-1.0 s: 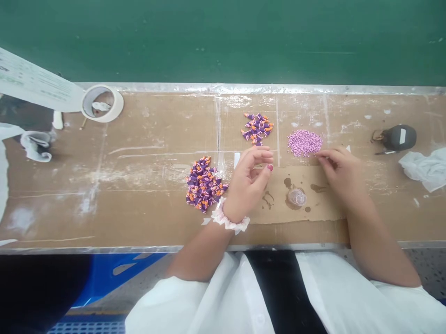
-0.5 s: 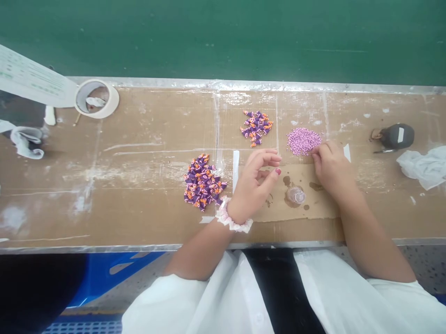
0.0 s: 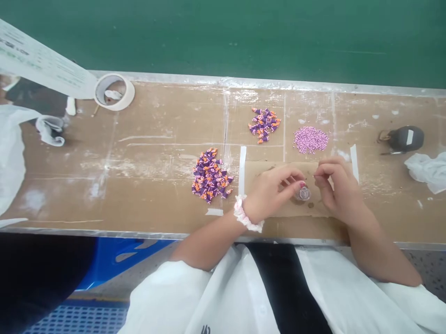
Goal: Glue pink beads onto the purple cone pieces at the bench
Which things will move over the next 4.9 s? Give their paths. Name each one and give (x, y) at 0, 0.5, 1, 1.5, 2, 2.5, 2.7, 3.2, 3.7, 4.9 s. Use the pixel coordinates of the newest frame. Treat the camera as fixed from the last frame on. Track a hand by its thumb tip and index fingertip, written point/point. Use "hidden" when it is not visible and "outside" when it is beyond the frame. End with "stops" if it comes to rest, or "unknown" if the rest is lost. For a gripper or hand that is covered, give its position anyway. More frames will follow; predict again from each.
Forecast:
purple and orange cone piece: hidden hidden hidden hidden hidden hidden hidden (242, 156) (290, 167) (302, 187)
left hand: (304, 184)/(305, 184) (312, 187)/(309, 190) (312, 189)/(311, 193) (307, 189)/(307, 194) (313, 195)/(308, 197) (219, 170)/(220, 168) (214, 164)/(218, 165) (240, 158)/(241, 160) (295, 164)/(293, 169) (316, 189)/(304, 185)
right hand: (317, 177)/(315, 179) (313, 189)/(318, 185) (314, 190)/(320, 180) (313, 190)/(314, 177) (314, 192)/(315, 169) (318, 196)/(323, 163) (319, 194)/(328, 160) (317, 196)/(307, 167) (310, 202)/(296, 176) (312, 199)/(315, 193)

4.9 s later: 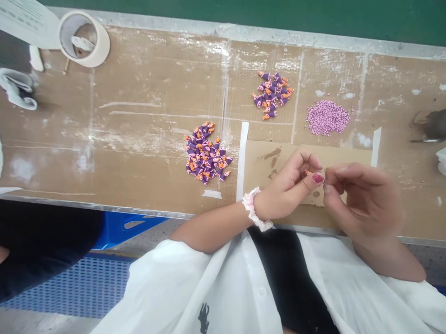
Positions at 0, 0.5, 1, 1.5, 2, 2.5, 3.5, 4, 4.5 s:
purple and orange cone piece: (314, 175) (316, 176) (290, 134) hidden hidden hidden hidden hidden hidden
small pink bead: hidden hidden hidden hidden hidden hidden (322, 168) (324, 170) (324, 177)
left hand: (334, 179)/(315, 173) (333, 179)/(313, 178) (295, 132)/(282, 139) (288, 130)/(290, 121) (297, 148)/(298, 148) (313, 160)/(312, 157) (327, 166)/(316, 173) (327, 172)/(317, 178) (325, 177)/(317, 181)
right hand: (323, 189)/(328, 183) (321, 191)/(324, 180) (344, 168)/(351, 157) (338, 143)/(332, 141) (330, 137)/(324, 137) (331, 151)/(338, 128) (353, 157)/(362, 147) (323, 174)/(332, 163) (324, 178)/(331, 163)

